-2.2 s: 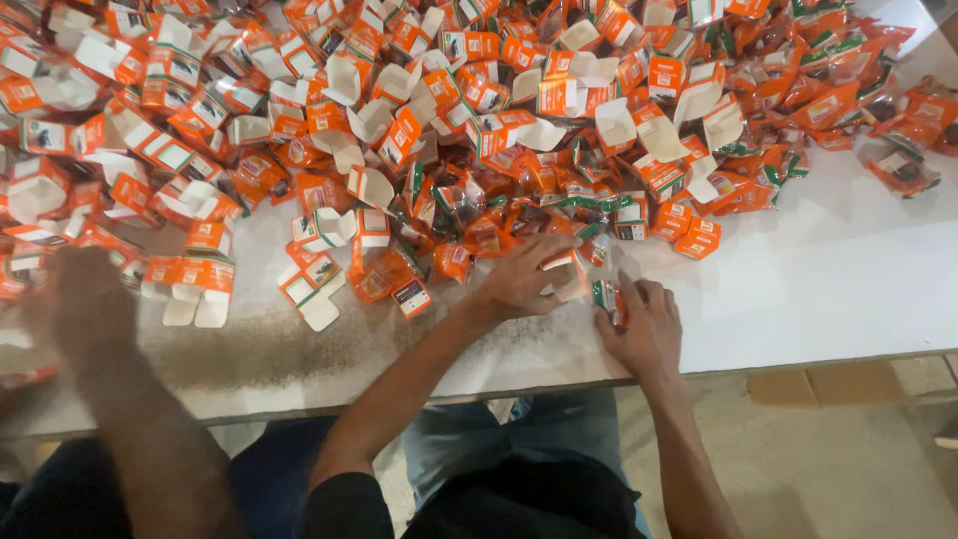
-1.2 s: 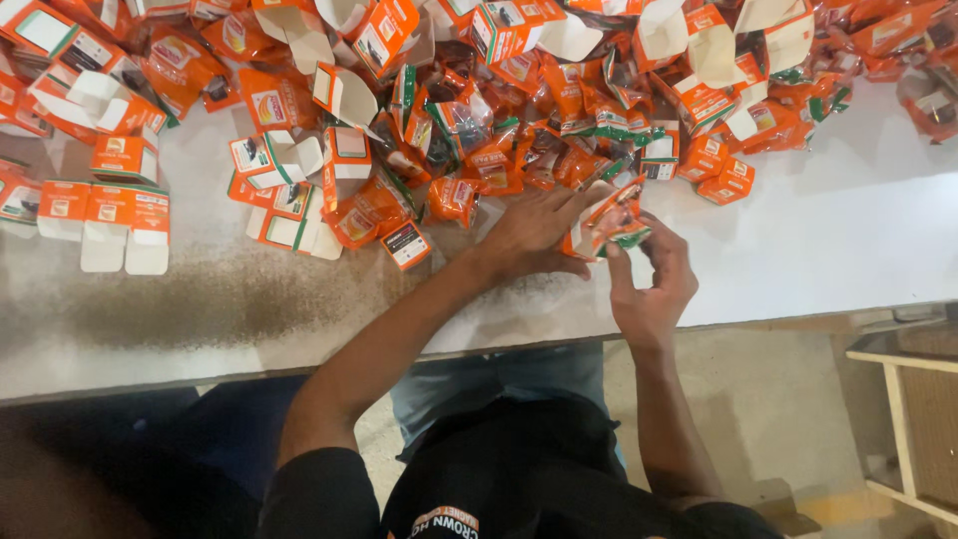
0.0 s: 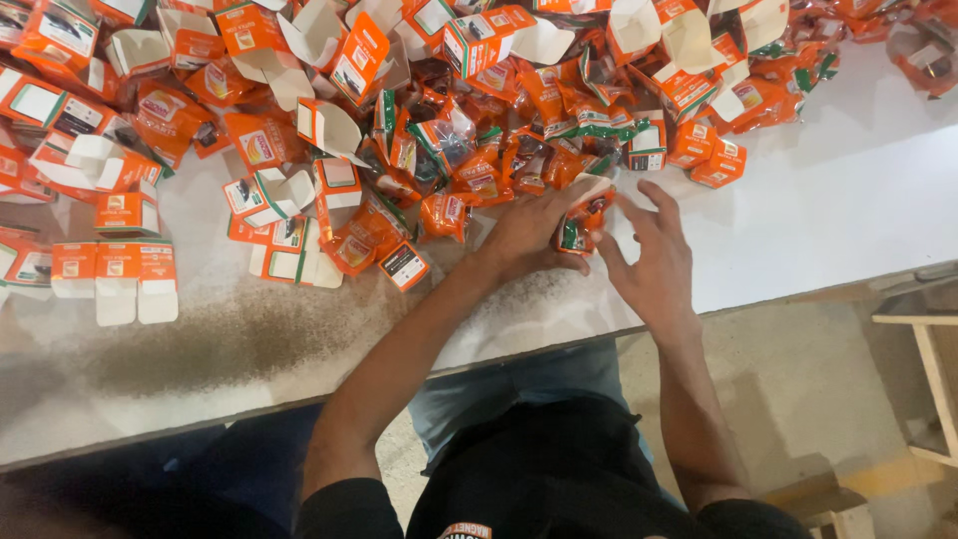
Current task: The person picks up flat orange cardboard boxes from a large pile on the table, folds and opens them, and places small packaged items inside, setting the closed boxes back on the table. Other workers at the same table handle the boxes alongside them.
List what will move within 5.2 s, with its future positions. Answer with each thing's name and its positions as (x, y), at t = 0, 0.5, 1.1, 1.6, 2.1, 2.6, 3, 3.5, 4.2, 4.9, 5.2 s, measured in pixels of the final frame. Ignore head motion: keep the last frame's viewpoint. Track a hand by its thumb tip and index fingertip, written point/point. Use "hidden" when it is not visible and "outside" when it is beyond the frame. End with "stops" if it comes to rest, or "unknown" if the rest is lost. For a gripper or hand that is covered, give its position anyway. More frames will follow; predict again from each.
small orange cardboard box: (581, 225) (578, 225) (579, 226) (575, 234) (574, 226) (562, 245) (562, 245) (569, 249) (567, 250) (562, 252) (556, 251)
left hand: (585, 275)/(592, 180) (585, 274)/(589, 184) (581, 266)/(593, 188) (569, 264)/(558, 206) (544, 255)/(559, 223) (540, 267)/(543, 247) (547, 277)/(560, 253) (556, 282)/(555, 262) (541, 286)/(547, 271) (533, 284)/(533, 278) (546, 284)/(543, 260)
right hand: (596, 235)/(617, 197) (593, 260)/(582, 228) (563, 276)/(574, 229) (561, 270)/(596, 218) (563, 267)/(566, 231) (575, 267)/(585, 267) (573, 267)/(572, 245) (582, 268)/(574, 256) (574, 273)/(566, 260) (574, 283)/(557, 261) (572, 295)/(553, 266)

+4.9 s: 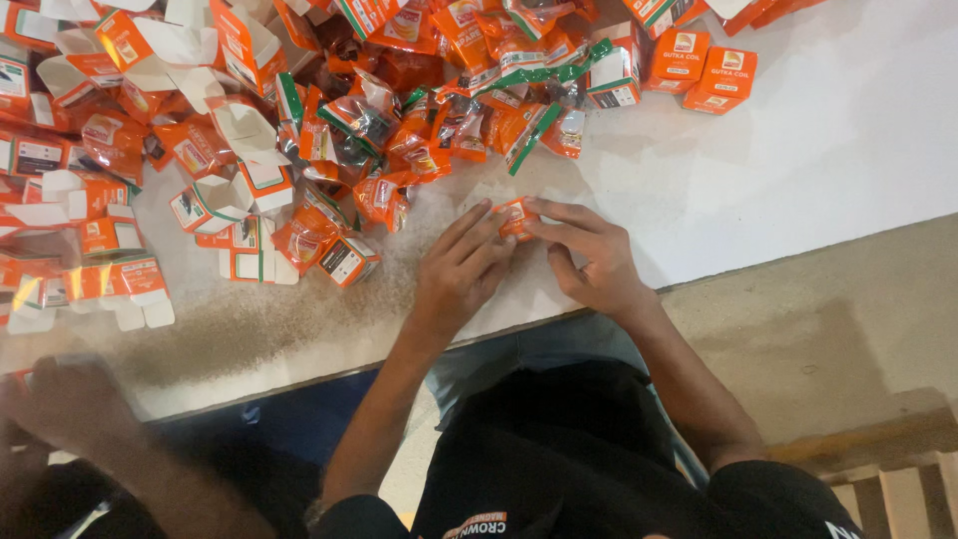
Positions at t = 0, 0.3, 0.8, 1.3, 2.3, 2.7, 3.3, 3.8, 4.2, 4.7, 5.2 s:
small orange cardboard box: (518, 219) (513, 218) (276, 239) (267, 240) (250, 244) stops
small orange cardboard box: (244, 127) (244, 127) (244, 127) (244, 127) (434, 171) (433, 197) (433, 192) (464, 228) (462, 228) (458, 224) (426, 218)
orange and green plastic packet: (382, 199) (382, 199) (349, 180) (472, 281) (469, 262) (471, 261) (487, 276) (496, 184) (505, 213) (488, 227) (462, 222)
left hand: (511, 247)/(506, 244) (527, 246)/(515, 222) (310, 245)/(280, 228) (301, 140)/(253, 127) (478, 194)/(457, 177) (470, 209)/(463, 199) (471, 209)/(465, 164) (522, 254)/(505, 163) (537, 254)/(517, 156) (535, 248)/(513, 158) (507, 249)/(486, 161)
right hand: (556, 243)/(528, 223) (555, 256)/(526, 228) (402, 216)/(362, 187) (508, 298)/(477, 268) (497, 270)/(474, 250) (496, 270)/(476, 250) (517, 267)/(510, 249) (516, 203)/(516, 143) (552, 230)/(565, 178) (523, 244)/(512, 212) (498, 240)/(492, 208)

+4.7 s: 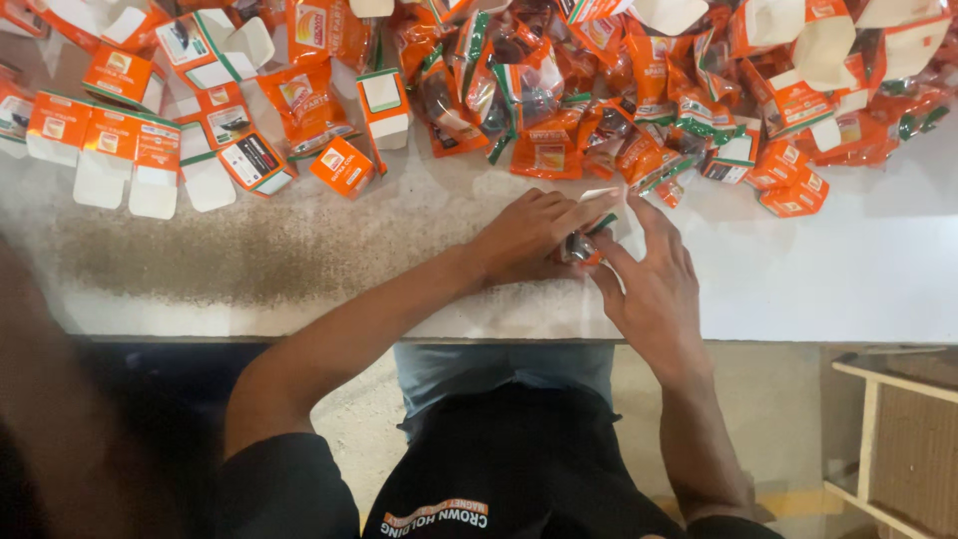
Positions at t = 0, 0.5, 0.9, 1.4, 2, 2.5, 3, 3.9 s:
small orange cardboard box: (587, 232) (587, 217) (598, 220) (602, 220) (611, 232) (628, 229) (538, 249) (538, 249)
orange and green plastic packet: (588, 244) (560, 230) (557, 229) hidden hidden hidden hidden hidden
small orange cardboard box: (385, 103) (385, 103) (385, 103) (385, 103) (385, 103) (385, 103) (391, 108) (590, 228)
orange and green plastic packet: (548, 148) (548, 148) (548, 148) (548, 148) (548, 148) (548, 148) (548, 148) (665, 273)
left hand: (586, 276)/(613, 191) (561, 268)/(591, 184) (548, 244)/(550, 184) (534, 257)/(551, 212) (527, 247)/(544, 227) (535, 265)/(545, 244) (391, 134)/(371, 69) (535, 250)/(574, 182)
right hand: (590, 270)/(594, 238) (566, 258)/(576, 227) (543, 269)/(566, 220) (547, 268)/(558, 217) (571, 254)/(576, 244) (569, 251)/(566, 237) (510, 274)/(492, 210) (644, 269)/(647, 263)

